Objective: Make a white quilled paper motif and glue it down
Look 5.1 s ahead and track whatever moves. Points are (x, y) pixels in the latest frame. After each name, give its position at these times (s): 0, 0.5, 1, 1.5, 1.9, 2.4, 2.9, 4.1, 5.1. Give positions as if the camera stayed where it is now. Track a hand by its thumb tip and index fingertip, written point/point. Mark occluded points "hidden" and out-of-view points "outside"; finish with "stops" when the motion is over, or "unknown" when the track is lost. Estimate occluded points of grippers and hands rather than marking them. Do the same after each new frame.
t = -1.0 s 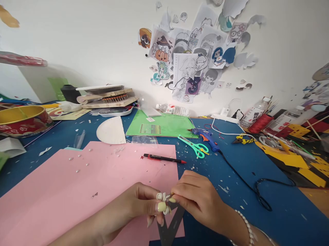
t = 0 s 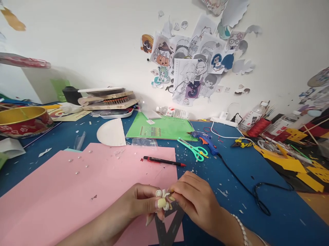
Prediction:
white quilled paper motif: (164, 199) (164, 199) (163, 196) (162, 196) (165, 205) (167, 212) (166, 213) (165, 200) (167, 210)
gold quilling needle tool: (171, 195) (170, 196) (169, 192) (170, 193) (187, 189) (188, 195) (188, 198) (185, 192) (184, 188)
left hand: (168, 202)/(167, 215) (169, 201)/(170, 214) (167, 195)/(168, 209) (167, 196)/(167, 214) (173, 208)/(168, 225) (175, 215)/(173, 229) (174, 217)/(174, 229) (171, 212)/(167, 219) (174, 209)/(171, 214)
right hand: (176, 194)/(170, 196) (176, 197)/(169, 196) (174, 195)/(167, 186) (174, 193)/(168, 182) (175, 199)/(166, 185) (173, 210)/(167, 205) (172, 215)/(167, 208) (170, 201)/(169, 200) (167, 200)/(172, 197)

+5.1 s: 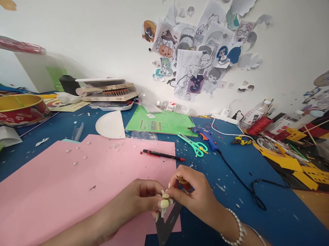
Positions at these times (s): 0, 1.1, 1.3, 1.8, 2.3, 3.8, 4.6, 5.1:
white quilled paper motif: (165, 203) (155, 186) (156, 187) (157, 190) (159, 195) (159, 197) (159, 197) (160, 213)
gold quilling needle tool: (182, 182) (169, 190) (169, 193) (166, 197) (166, 202) (165, 205) (165, 203) hidden
left hand: (173, 202)/(169, 207) (160, 180)/(157, 190) (161, 180)/(159, 190) (162, 183)/(158, 194) (167, 189)/(159, 200) (166, 192)/(158, 200) (165, 192)/(159, 202) (166, 207)/(167, 213)
right hand: (165, 193)/(171, 191) (171, 191)/(171, 198) (170, 194)/(170, 200) (169, 198)/(168, 204) (166, 210)/(162, 208) (166, 209)/(163, 214) (165, 212)/(163, 215) (166, 221)/(168, 237)

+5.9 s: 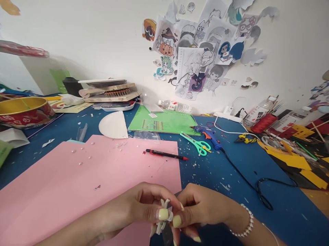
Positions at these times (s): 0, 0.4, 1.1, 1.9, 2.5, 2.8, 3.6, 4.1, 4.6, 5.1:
white quilled paper motif: (164, 217) (162, 214) (162, 214) (162, 207) (162, 210) (163, 215) (164, 209) (162, 207) (161, 207) (160, 191)
gold quilling needle tool: hidden hidden hidden (170, 210) (171, 215) (172, 218) (174, 209) (172, 205) (170, 206) (173, 192)
left hand: (174, 213)/(180, 212) (172, 211)/(167, 213) (170, 210)/(168, 212) (170, 203)/(164, 205) (170, 206)/(168, 211) (171, 211)/(168, 214) (171, 200)/(163, 206) (169, 196)/(162, 205) (167, 196)/(162, 204) (164, 180)/(161, 191)
right hand: (173, 224)/(174, 245) (173, 224)/(174, 243) (173, 226)/(176, 245) (172, 217)/(167, 223) (172, 223)/(168, 227) (173, 227)/(167, 230) (171, 219)/(169, 220) (171, 210)/(172, 213) (171, 212)/(170, 212) (174, 196)/(171, 195)

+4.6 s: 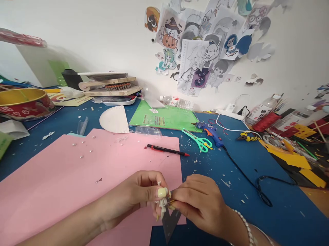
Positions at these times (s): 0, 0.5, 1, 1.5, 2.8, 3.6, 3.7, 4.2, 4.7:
white quilled paper motif: (163, 202) (162, 186) (164, 187) (165, 187) (165, 197) (166, 221) (166, 221) (165, 207) (165, 196)
gold quilling needle tool: (172, 201) (175, 187) (174, 184) (174, 182) (172, 190) hidden hidden hidden (175, 192)
left hand: (170, 191)/(164, 198) (166, 175)/(164, 185) (166, 175)/(163, 187) (166, 175)/(164, 187) (172, 185)/(166, 194) (177, 211)/(173, 217) (177, 214)/(173, 218) (174, 200)/(168, 205) (173, 188)/(168, 196)
right hand: (174, 206)/(172, 207) (176, 191)/(173, 190) (174, 187)/(171, 184) (174, 185)/(172, 183) (174, 196)/(171, 195) (174, 220)/(173, 222) (175, 220)/(173, 222) (171, 209)/(171, 209) (173, 199)/(171, 200)

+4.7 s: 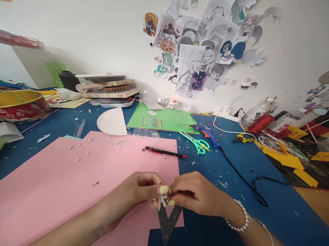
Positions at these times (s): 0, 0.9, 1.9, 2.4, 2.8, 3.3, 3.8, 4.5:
white quilled paper motif: (163, 199) (162, 189) (169, 200) (171, 202) (168, 201) (166, 192) (159, 180) (162, 187)
gold quilling needle tool: (172, 194) (181, 184) (183, 184) (183, 188) (180, 188) (180, 182) (180, 170) (175, 177)
left hand: (171, 191)/(165, 198) (167, 178)/(167, 184) (172, 196)/(166, 197) (174, 198)/(177, 212) (177, 203)/(180, 214) (174, 198)/(175, 210) (167, 180)/(173, 184) (170, 189)/(180, 191)
right hand: (171, 201)/(168, 203) (171, 190)/(172, 192) (172, 192)/(181, 199) (171, 194)/(176, 200) (169, 194)/(173, 199) (169, 190)/(173, 190) (179, 174)/(172, 173) (174, 181)/(168, 179)

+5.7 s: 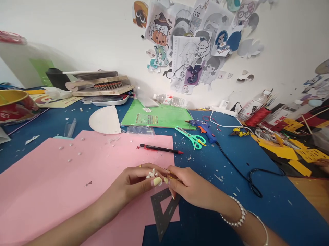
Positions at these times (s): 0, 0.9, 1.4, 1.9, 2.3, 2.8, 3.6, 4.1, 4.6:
white quilled paper motif: (153, 175) (151, 175) (154, 182) (157, 189) (161, 209) (160, 205) (158, 203) (157, 198) (157, 193)
gold quilling needle tool: (171, 177) (179, 159) (170, 177) (172, 188) (168, 202) (168, 200) (165, 201) (164, 197) (180, 185)
left hand: (163, 178)/(170, 184) (160, 177)/(166, 179) (165, 188)/(165, 201) (167, 196)/(165, 212) (170, 218)/(172, 235) (170, 222)/(176, 225) (167, 214)/(171, 229) (168, 209)/(174, 222) (165, 203)/(167, 221)
right hand: (168, 179)/(170, 190) (178, 161)/(176, 165) (169, 176)/(170, 182) (170, 181)/(173, 194) (168, 200)/(174, 213) (169, 203)/(173, 213) (166, 198)/(169, 208) (166, 194)/(166, 202) (168, 192)/(169, 193)

